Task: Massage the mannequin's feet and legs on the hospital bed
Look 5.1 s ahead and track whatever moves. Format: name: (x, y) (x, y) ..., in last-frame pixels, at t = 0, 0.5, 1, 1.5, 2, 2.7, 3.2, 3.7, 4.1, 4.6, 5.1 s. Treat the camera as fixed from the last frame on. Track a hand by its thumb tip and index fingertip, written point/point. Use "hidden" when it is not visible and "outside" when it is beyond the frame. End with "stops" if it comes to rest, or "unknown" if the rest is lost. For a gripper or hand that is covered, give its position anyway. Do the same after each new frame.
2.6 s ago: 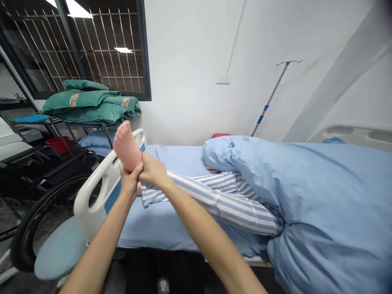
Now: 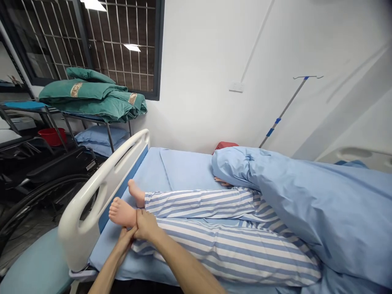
mannequin's left leg in striped pajamas: (211, 247) (210, 249) (205, 246) (199, 241) stops
mannequin's right leg in striped pajamas: (199, 203) (199, 203) (199, 203) (200, 202) (202, 194) (219, 173) (219, 173) (206, 193) (215, 182) (225, 174) (216, 180)
left hand: (141, 224)/(134, 215) (135, 229)/(127, 224) (148, 230)/(144, 227) (163, 202)/(166, 191) (164, 191)/(165, 184) (192, 196)/(187, 187) (191, 197)/(186, 188) (166, 191)/(170, 182) (180, 198)/(178, 185) (199, 198)/(194, 186) (175, 188)/(176, 176)
right hand: (135, 235)/(136, 215) (127, 242)/(131, 211) (203, 220)/(198, 215) (209, 223)/(206, 222) (206, 215)/(202, 208) (220, 191)/(223, 182) (222, 193)/(225, 185) (212, 210)/(210, 207) (219, 195)/(218, 193) (226, 191)/(228, 187) (220, 195)/(220, 195)

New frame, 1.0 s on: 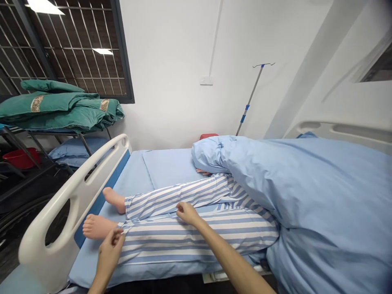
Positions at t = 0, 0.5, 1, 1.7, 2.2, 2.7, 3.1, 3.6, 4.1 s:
mannequin's right leg in striped pajamas: (178, 197) (180, 196) (181, 189) (194, 166) (194, 166) (183, 186) (190, 174) (199, 166) (190, 173)
left hand: (123, 234)/(121, 233) (143, 204)/(147, 193) (142, 193)/(144, 186) (170, 192)/(166, 184) (170, 194)/(165, 186) (141, 193)/(144, 183) (157, 197)/(154, 184) (177, 193)/(171, 183) (151, 188)/(150, 176)
right hand: (179, 212)/(175, 209) (189, 214)/(187, 214) (186, 207)/(183, 201) (195, 183)/(198, 173) (198, 183)/(200, 176) (191, 201)/(190, 199) (195, 186)/(194, 184) (201, 181)/(202, 177) (195, 186)/(196, 186)

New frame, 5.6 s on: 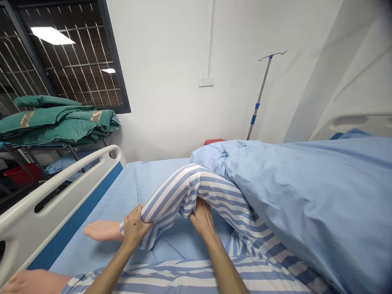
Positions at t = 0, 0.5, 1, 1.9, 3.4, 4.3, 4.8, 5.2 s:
mannequin's left leg in striped pajamas: (175, 279) (175, 279) (175, 279) (175, 279) hidden (174, 282) (194, 257) (200, 258)
mannequin's right leg in striped pajamas: (189, 183) (174, 204) (169, 212) (157, 224) (135, 285) stops
left hand: (147, 219)/(144, 203) (110, 219)/(115, 207) (113, 229)/(116, 220) (111, 230)/(116, 220) unknown
right hand: (193, 209)/(193, 195) (184, 225)/(185, 218) (183, 235)/(185, 227) (170, 228)/(170, 222) outside outside outside outside

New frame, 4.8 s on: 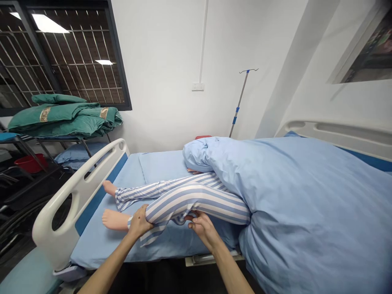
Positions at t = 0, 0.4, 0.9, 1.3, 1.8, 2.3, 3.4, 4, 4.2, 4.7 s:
mannequin's left leg in striped pajamas: (184, 201) (187, 202) (179, 211) (171, 219) (179, 211) (193, 203) (176, 222) (190, 199) (193, 200) (188, 204)
left hand: (150, 224)/(150, 208) (157, 227)/(155, 210) (134, 223)/(140, 205) (117, 225)/(130, 206) (134, 227)/(139, 207) (160, 230)/(158, 213) (119, 233)/(127, 214) (150, 224)/(150, 206) (160, 225)/(157, 210) (148, 227)/(149, 211)
right hand: (194, 220)/(189, 210) (195, 219)/(192, 210) (191, 230)/(190, 223) (176, 237)/(178, 233) (186, 228)/(187, 224) (191, 219)/(192, 214) (174, 237)/(176, 236) (194, 213)/(198, 217) (196, 213)/(198, 216) (193, 219)/(193, 220)

